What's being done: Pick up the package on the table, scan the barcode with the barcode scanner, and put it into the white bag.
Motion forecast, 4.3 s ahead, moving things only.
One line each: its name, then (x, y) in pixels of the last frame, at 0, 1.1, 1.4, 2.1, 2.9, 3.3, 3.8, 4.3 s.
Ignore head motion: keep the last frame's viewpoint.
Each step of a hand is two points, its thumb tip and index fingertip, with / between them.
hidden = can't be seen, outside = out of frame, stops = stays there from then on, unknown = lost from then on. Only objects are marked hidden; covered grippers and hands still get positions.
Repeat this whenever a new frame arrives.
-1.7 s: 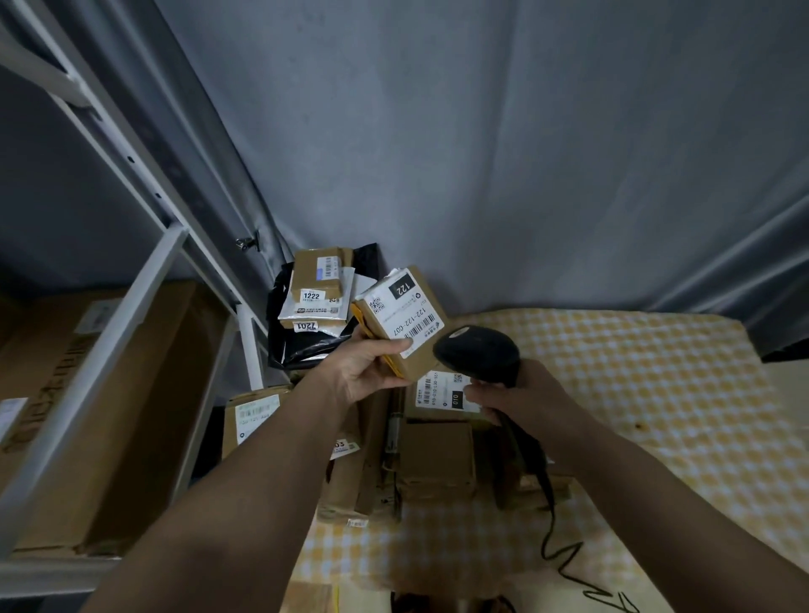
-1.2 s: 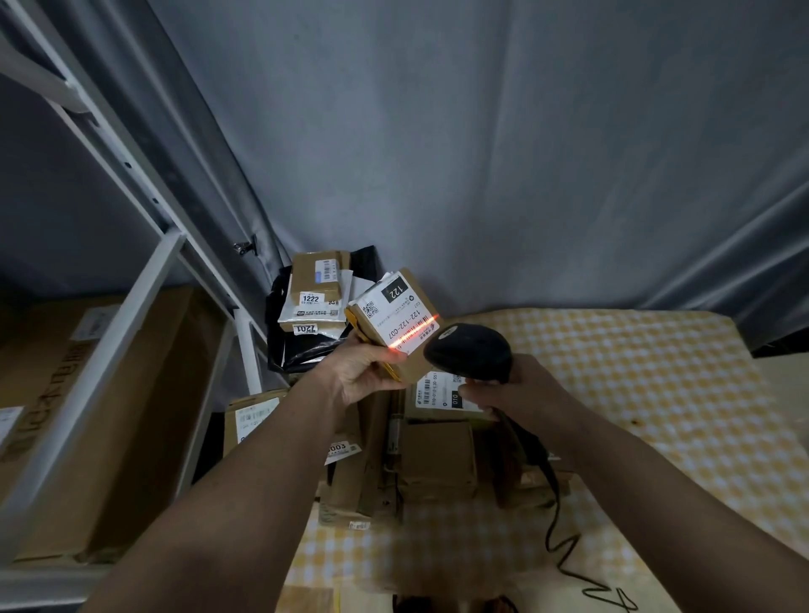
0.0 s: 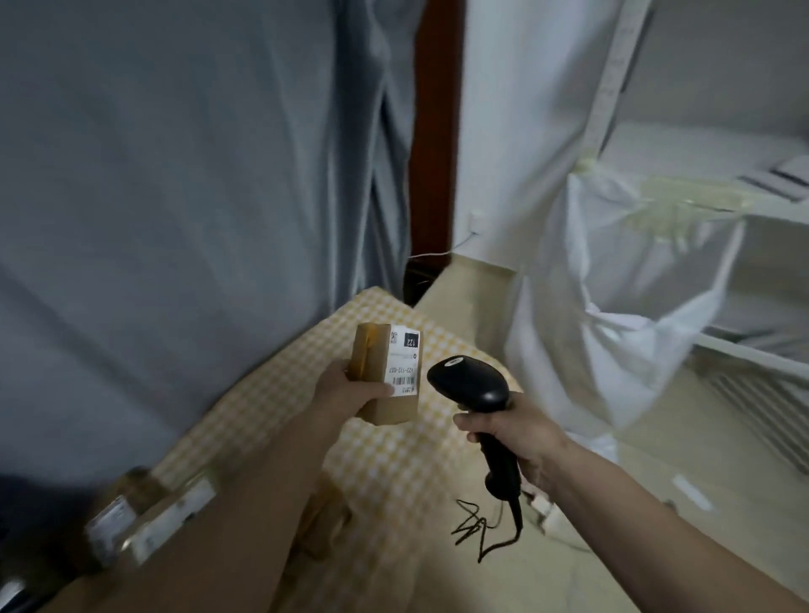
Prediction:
black barcode scanner: (482, 402) (696, 303) (680, 277) (702, 255) (641, 249) (519, 303) (374, 416) (326, 427)
small box with yellow tape, label 122: (387, 372) (611, 275) (594, 245) (631, 260) hidden hidden hidden hidden
left hand: (393, 393)/(369, 370) (625, 281)/(583, 265) (597, 235)/(559, 233) (644, 265)/(602, 247) (578, 271)/(570, 271) (450, 361)/(430, 355) (320, 543)/(287, 554) (315, 530)/(268, 547)
right hand: (452, 426)/(456, 418) (665, 304)/(671, 303) (655, 273)/(657, 276) (685, 260)/(686, 257) (629, 257)/(628, 254) (509, 321)/(506, 318) (369, 448)/(365, 443) (318, 455)/(315, 451)

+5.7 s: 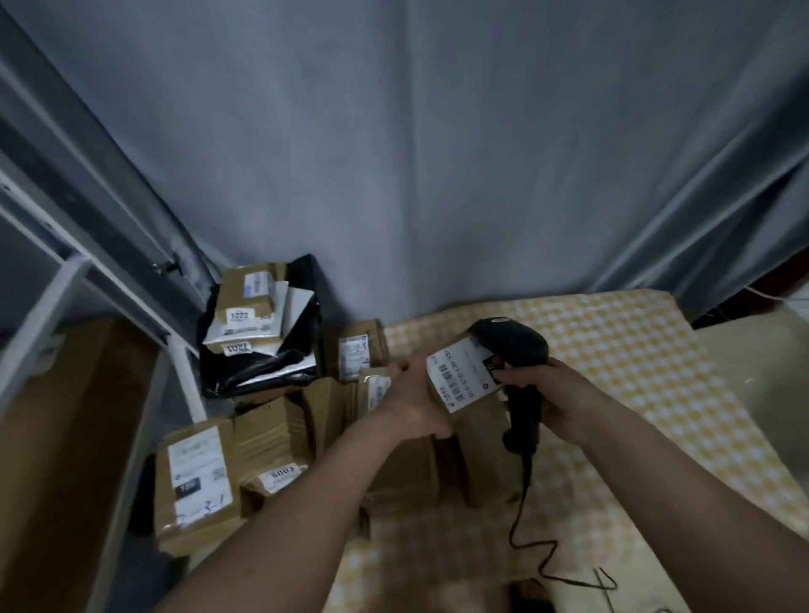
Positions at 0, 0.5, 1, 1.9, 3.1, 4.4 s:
black barcode scanner: (520, 364) (405, 357) (396, 335) (346, 342) outside outside
small box with orange tape: (459, 377) (334, 334) (297, 302) (252, 304) outside outside
left hand: (442, 431)/(435, 354) (341, 329)/(307, 288) (304, 267)/(285, 228) (265, 268)/(249, 224) (767, 441)/(702, 383) outside
right hand: (494, 380)/(492, 367) (365, 382)/(373, 362) (379, 370)/(376, 361) (319, 378)/(314, 352) outside outside

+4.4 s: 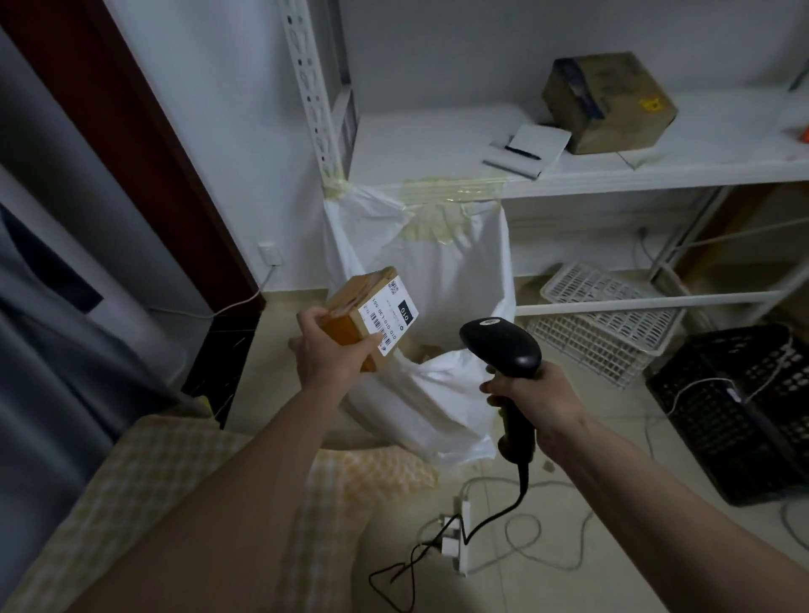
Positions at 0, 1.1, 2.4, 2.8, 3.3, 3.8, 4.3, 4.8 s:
black barcode scanner: (511, 369) (490, 268) (314, 451) outside outside outside outside outside
small box with orange tape: (372, 316) (416, 298) (436, 335) stops
left hand: (381, 337)/(329, 311) (430, 312)/(385, 297) (253, 599)/(204, 601) outside unknown
right hand: (485, 388)/(487, 376) (481, 283)/(478, 279) (317, 490)/(315, 486) outside outside outside outside outside

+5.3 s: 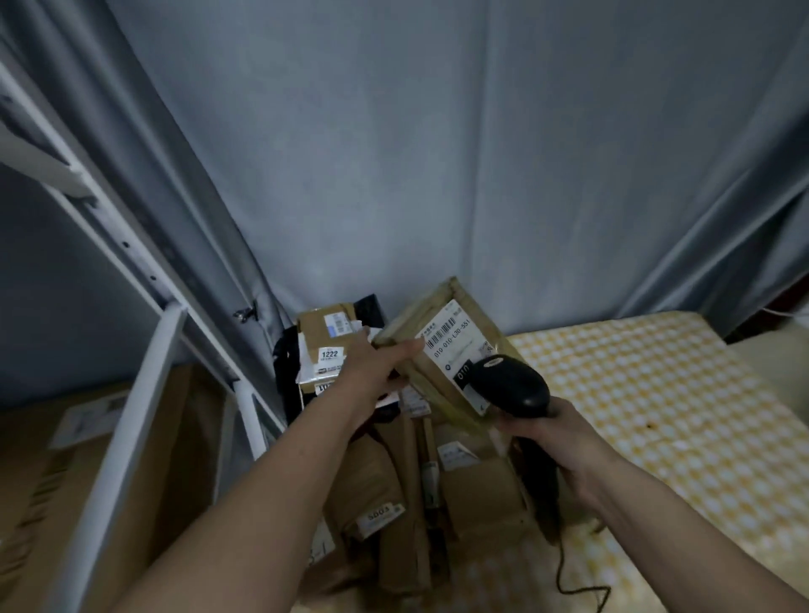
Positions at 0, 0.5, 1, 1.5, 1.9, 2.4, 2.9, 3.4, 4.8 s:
black barcode scanner: (520, 404) (456, 370) (447, 362) (565, 398) outside outside outside outside outside
box wrapped in yellowish clear tape: (451, 350) (376, 328) (373, 321) (459, 333) (650, 375) outside outside outside outside
left hand: (424, 345)/(382, 326) (346, 321)/(339, 278) (344, 316)/(335, 274) (440, 320)/(431, 331) (671, 417)/(633, 367) outside outside outside outside
right hand: (492, 428)/(495, 415) (434, 392)/(430, 376) (423, 381)/(424, 371) (524, 416)/(536, 393) outside outside outside outside outside

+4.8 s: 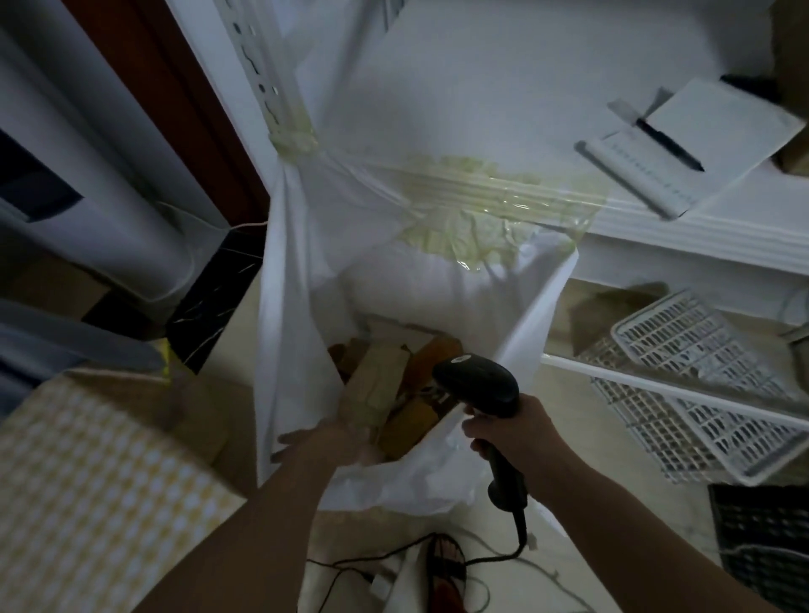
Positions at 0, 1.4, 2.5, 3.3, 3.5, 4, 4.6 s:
black barcode scanner: (487, 404) hidden outside outside outside hidden hidden

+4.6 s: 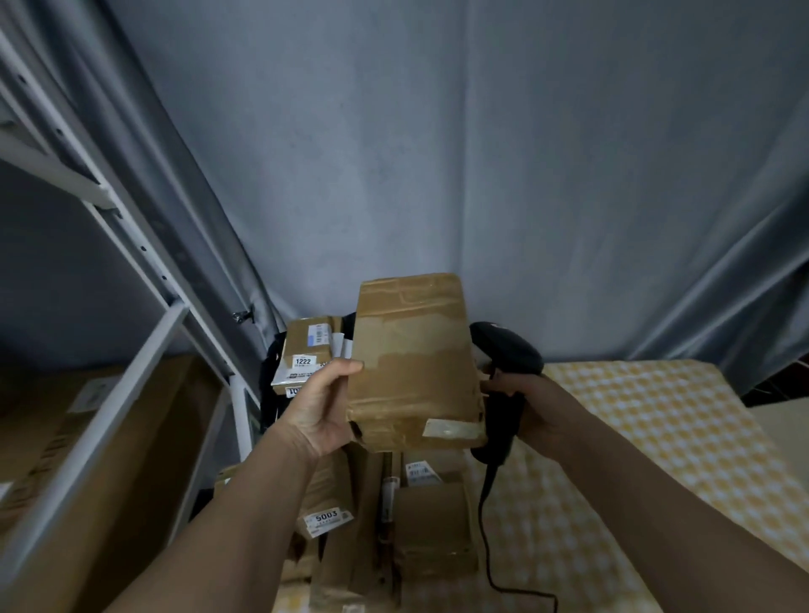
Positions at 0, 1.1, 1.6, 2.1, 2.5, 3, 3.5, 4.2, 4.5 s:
black barcode scanner: (508, 372) (417, 355) (397, 360) (391, 361) (446, 369) (746, 513) outside outside hidden
larger brown taped box, label 15H: (415, 361) (336, 335) (313, 343) (300, 346) (368, 341) (565, 412) outside outside outside
left hand: (374, 377)/(396, 362) (311, 345)/(310, 292) (286, 330)/(301, 299) (272, 334)/(292, 302) (341, 317)/(348, 328) (552, 389)/(550, 398) outside outside outside
right hand: (480, 391)/(478, 377) (407, 398)/(400, 385) (389, 396)/(384, 387) (382, 398)/(378, 387) (420, 403)/(416, 381) (680, 528)/(689, 503) outside outside outside

